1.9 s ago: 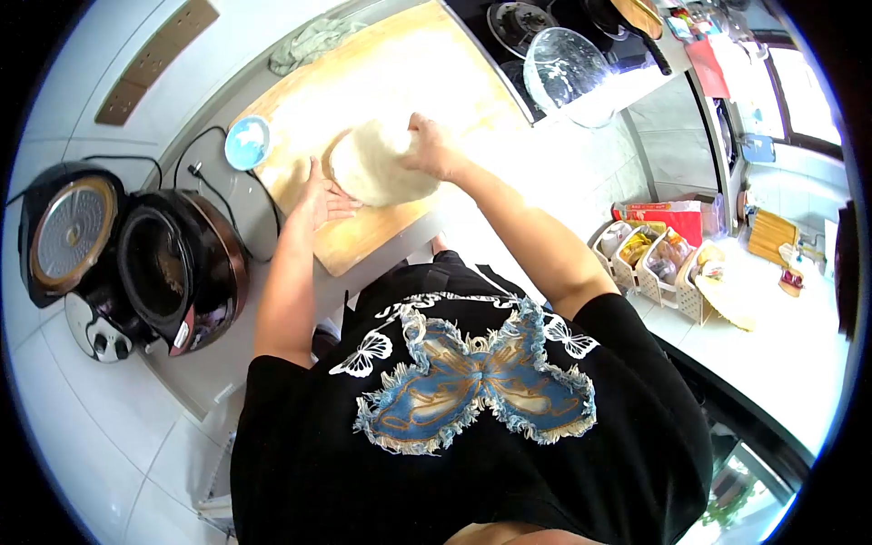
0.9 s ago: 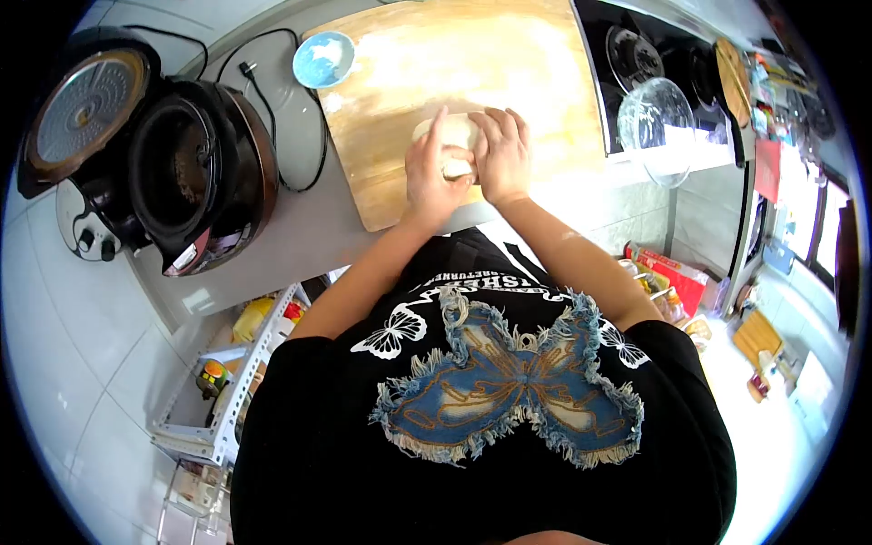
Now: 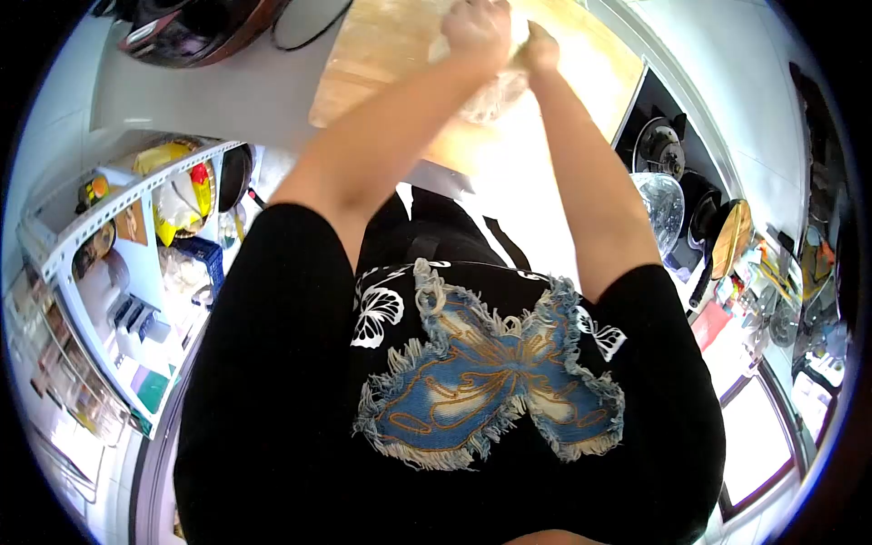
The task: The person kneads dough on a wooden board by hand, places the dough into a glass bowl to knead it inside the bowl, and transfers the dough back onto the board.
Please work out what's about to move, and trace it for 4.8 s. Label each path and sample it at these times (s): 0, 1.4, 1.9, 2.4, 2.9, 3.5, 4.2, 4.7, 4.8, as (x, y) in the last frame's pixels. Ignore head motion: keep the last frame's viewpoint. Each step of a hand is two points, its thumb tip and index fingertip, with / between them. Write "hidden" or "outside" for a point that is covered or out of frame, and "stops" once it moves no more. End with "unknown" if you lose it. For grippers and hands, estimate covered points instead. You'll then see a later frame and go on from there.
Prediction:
lump of white dough: (499, 61) (520, 63) (476, 36) (511, 76) (539, 126) (545, 127) (557, 129) stops
small blue flour bowl: outside outside outside outside outside (484, 23) outside outside outside
left hand: (507, 57)/(497, 26) (530, 105)/(503, 54) (486, 74)/(448, 48) (522, 135)/(489, 79) outside (458, 18)/outside outside outside outside
right hand: (527, 16)/(520, 12) (519, 43)/(514, 42) (490, 27)/(491, 18) (512, 58)/(526, 65) (555, 122)/(593, 143) (543, 122)/(592, 140) stops

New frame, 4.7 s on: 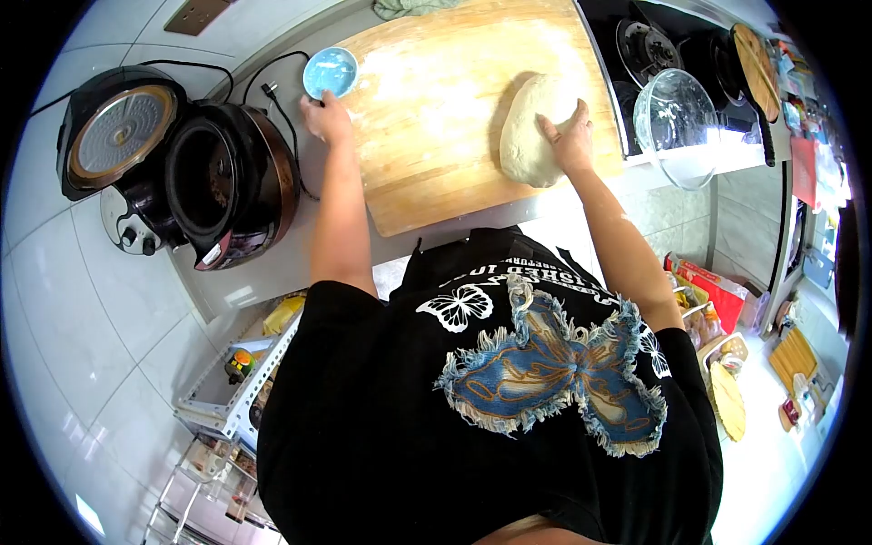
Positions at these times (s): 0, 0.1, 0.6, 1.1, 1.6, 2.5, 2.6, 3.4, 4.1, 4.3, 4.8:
lump of white dough: (535, 129) (536, 129) (546, 129) (578, 146) (603, 158) (675, 237) stops
large clear glass bowl: (677, 127) (677, 127) (677, 127) (677, 127) (687, 133) (697, 153) (689, 150) (672, 132) (664, 139) stops
left hand: (325, 92)/(312, 93) (350, 94)/(330, 85) (495, 117)/(491, 84) (483, 116)/(473, 82) (538, 90)/(526, 63) (667, 142)/(668, 86) (683, 138)/(687, 88) (648, 173)/(655, 138) (652, 165)/(668, 125) (648, 169)/(664, 128) (650, 149)/(659, 101)
right hand: (535, 120)/(581, 96) (535, 119)/(581, 96) (540, 120)/(585, 99) (569, 123)/(584, 103) (670, 163)/(650, 162) (690, 198)/(698, 153) (685, 197)/(693, 147) (683, 188)/(691, 142) (675, 189)/(680, 139) stops

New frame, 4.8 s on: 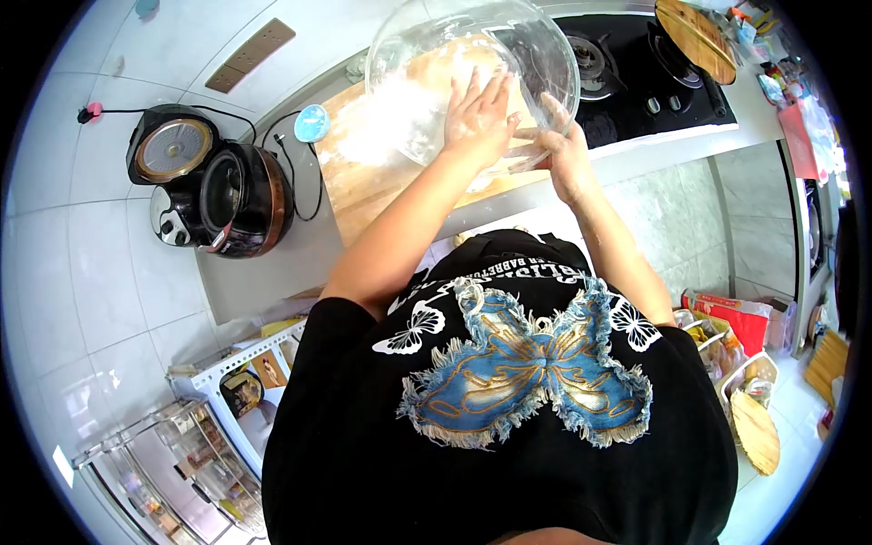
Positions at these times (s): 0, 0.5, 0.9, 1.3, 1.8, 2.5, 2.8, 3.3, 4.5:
large clear glass bowl: (471, 86) (469, 87) (465, 95) (462, 106) (464, 86) (456, 84) (448, 93) (464, 66) (491, 64)
left hand: (515, 118)/(504, 73) (494, 111)/(465, 73) (490, 104)/(461, 68) (449, 101)/(474, 62) (424, 95)/(437, 49) (415, 80)/(434, 36) (479, 104)/(474, 56) (526, 97)/(504, 56) (544, 143)/(532, 83)
right hand: (538, 139)/(541, 100) (533, 149)/(539, 109) (532, 151)/(534, 112) (532, 155)/(532, 116) (533, 137)/(536, 98) (529, 137)/(530, 96) (522, 144)/(528, 97) (538, 105)/(545, 63) (565, 111)/(579, 59)

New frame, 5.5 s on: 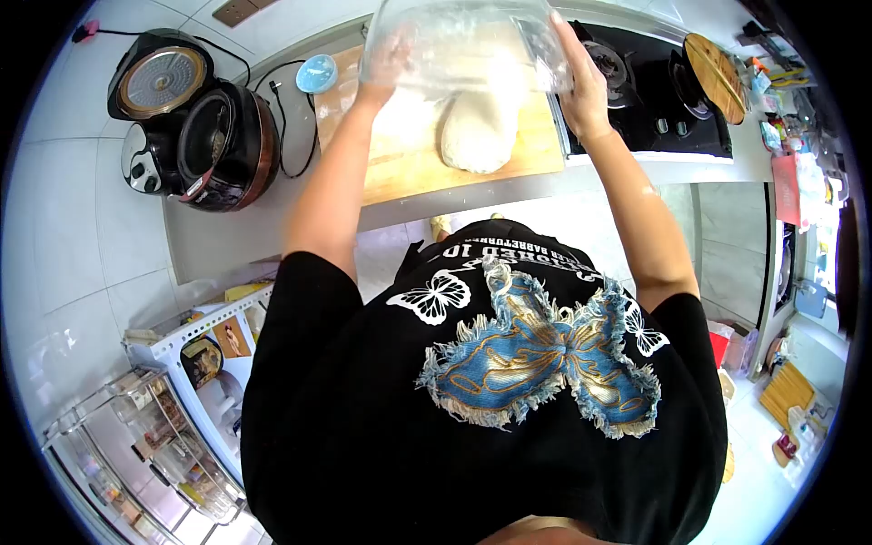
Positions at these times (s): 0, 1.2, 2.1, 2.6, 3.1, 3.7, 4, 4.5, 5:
large clear glass bowl: (466, 44) (501, 46) (500, 23) (503, 22) (501, 27) (494, 34) (509, 42) (534, 68) (526, 64)
left hand: (408, 45)/(415, 29) (485, 105)/(473, 68) (509, 68)/(501, 11) (495, 108)/(499, 48) (504, 126)/(508, 65) (501, 116)/(486, 61) (501, 113)/(478, 61) (499, 102)/(470, 48) (570, 86)/(542, 33)
right hand: (552, 66)/(556, 22) (547, 102)/(565, 70) (560, 93)/(574, 53) (564, 87)/(583, 50) (561, 87)/(577, 53) (552, 89)/(569, 55) (560, 102)/(577, 71) (577, 127)/(590, 105) (573, 132)/(589, 101)

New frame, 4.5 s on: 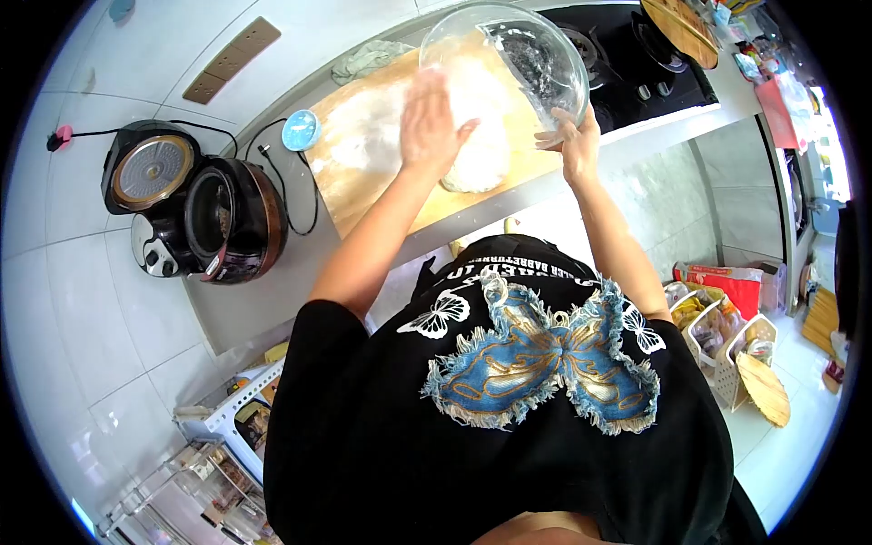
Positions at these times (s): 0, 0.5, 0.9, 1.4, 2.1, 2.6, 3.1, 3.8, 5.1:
lump of white dough: (476, 139) (476, 139) (476, 139) (476, 139) (476, 139) (476, 139) (476, 139) (476, 139) (520, 123)
large clear glass bowl: (504, 76) (495, 76) (495, 75) (495, 79) (491, 77) (516, 67) (520, 58) (445, 109) (606, 137)
left hand: (480, 120)/(437, 74) (543, 86)/(502, 40) (558, 76)/(516, 39) (544, 90)/(488, 61) (571, 74)/(535, 37) (603, 116)/(588, 69) (483, 110)/(467, 84) (389, 77)/(394, 69) (493, 126)/(468, 114)
right hand: (561, 124)/(568, 98) (558, 134)/(566, 97) (558, 130)/(560, 94) (556, 134)/(562, 99) (562, 128)/(568, 85) (578, 115)/(582, 83) (584, 105)/(596, 64) (529, 100)/(518, 72) (641, 186)/(645, 165)

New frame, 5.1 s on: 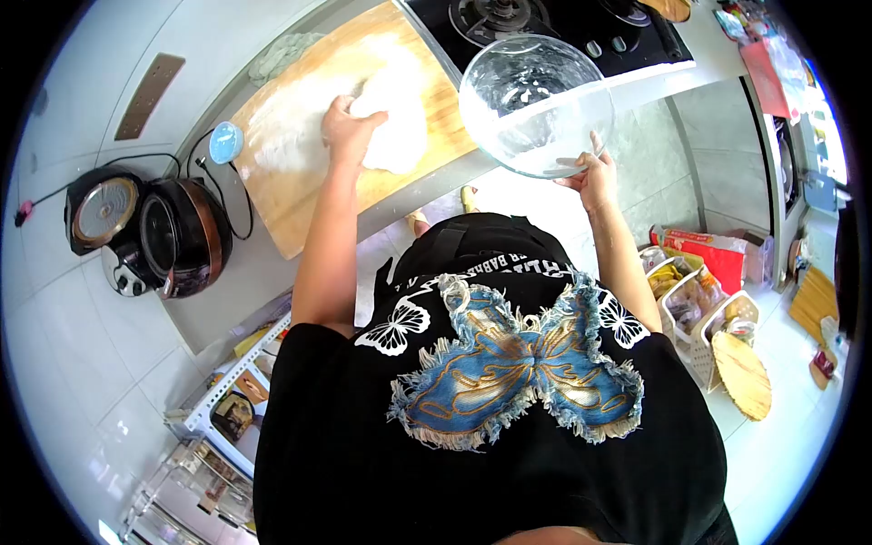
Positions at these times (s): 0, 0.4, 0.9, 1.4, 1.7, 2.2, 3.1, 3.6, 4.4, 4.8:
lump of white dough: (390, 120) (517, 75) (504, 112) (446, 129) (411, 145) (405, 118) (397, 149) (401, 119) (415, 127) (422, 128)
large clear glass bowl: (537, 106) (496, 103) (475, 116) (435, 121) (430, 119) (422, 116) (423, 120) (416, 115) (425, 118) (424, 117)
left hand: (389, 116)/(364, 106) (472, 96)/(470, 72) (477, 145)/(489, 141) (376, 148)/(375, 149) (374, 150)/(371, 147) (378, 149)/(377, 150) stops
right hand: (580, 162)/(590, 135) (551, 145)/(554, 120) (531, 156)/(529, 129) (497, 126)/(489, 108) (422, 126)/(398, 105) (394, 135)/(384, 130) (399, 119)/(413, 118) (385, 127)/(379, 122) (389, 160)/(409, 137) (429, 148)/(420, 133)

